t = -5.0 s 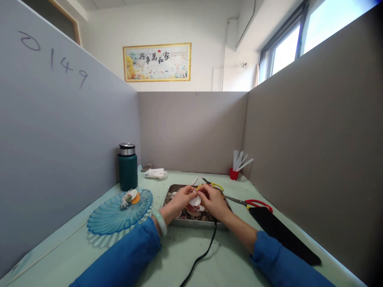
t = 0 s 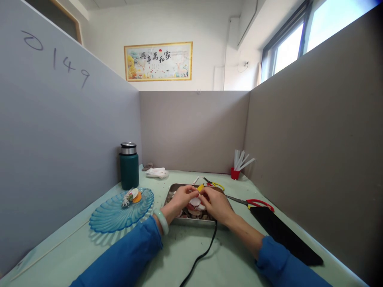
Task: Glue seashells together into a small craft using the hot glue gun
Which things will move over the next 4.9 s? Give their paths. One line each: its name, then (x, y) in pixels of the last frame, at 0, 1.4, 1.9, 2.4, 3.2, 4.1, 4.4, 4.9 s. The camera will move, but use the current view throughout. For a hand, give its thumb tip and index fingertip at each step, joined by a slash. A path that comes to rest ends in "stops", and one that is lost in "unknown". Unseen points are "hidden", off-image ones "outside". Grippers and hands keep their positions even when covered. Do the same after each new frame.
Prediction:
yellow hot glue gun: (201, 189) (201, 189) (201, 189) (201, 189) (201, 189) (206, 190) (211, 177) (206, 184)
round white seashell: (195, 201) (197, 197) (197, 197) (198, 193) (197, 198) (187, 186) stops
right hand: (200, 195)/(201, 197) (202, 193)/(204, 196) (202, 193)/(203, 196) (203, 190)/(204, 193) (201, 192)/(203, 195) (207, 194)/(206, 191) (206, 184)/(206, 180) (202, 194)/(201, 191)

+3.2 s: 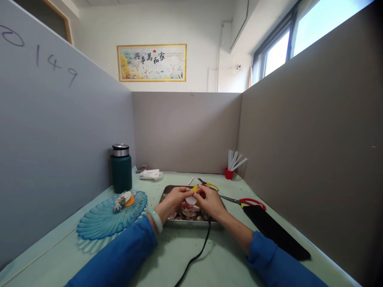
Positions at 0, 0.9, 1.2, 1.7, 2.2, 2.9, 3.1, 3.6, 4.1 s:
yellow hot glue gun: (196, 190) (197, 191) (201, 178) (196, 185) stops
round white seashell: (191, 199) (180, 188) (185, 190) (183, 188) stops
left hand: (195, 191)/(193, 194) (182, 183)/(181, 184) (185, 184)/(185, 186) (185, 183)/(184, 187) stops
right hand: (195, 193)/(196, 196) (201, 195)/(200, 192) (199, 185)/(199, 181) (196, 195)/(195, 192) (195, 195)/(195, 191) (196, 195)/(194, 193) (196, 195)/(195, 192) (195, 194)/(196, 194) (194, 192)/(195, 200)

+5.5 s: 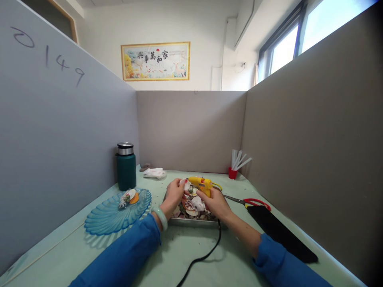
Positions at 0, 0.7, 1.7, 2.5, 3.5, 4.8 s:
round white seashell: (186, 185) (185, 184) (185, 183) (187, 185) (189, 188) (195, 192)
left hand: (186, 181)/(186, 184) (184, 179)/(185, 182) (185, 179)/(185, 182) (187, 180)/(187, 183) (191, 187)/(191, 186) (198, 186)/(198, 188)
right hand: (199, 191)/(202, 197) (198, 191)/(202, 197) (204, 189)/(207, 186) (197, 207)/(198, 206) (203, 189)/(201, 186) (200, 188)/(202, 190)

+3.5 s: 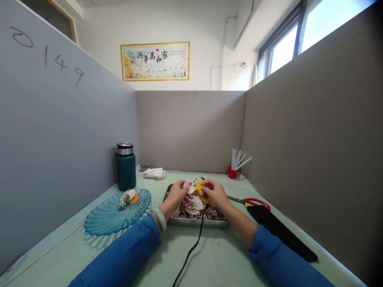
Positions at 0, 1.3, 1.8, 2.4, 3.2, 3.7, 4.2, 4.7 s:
round white seashell: (189, 187) (194, 191) stops
left hand: (191, 187)/(190, 186) (198, 185)/(198, 188) stops

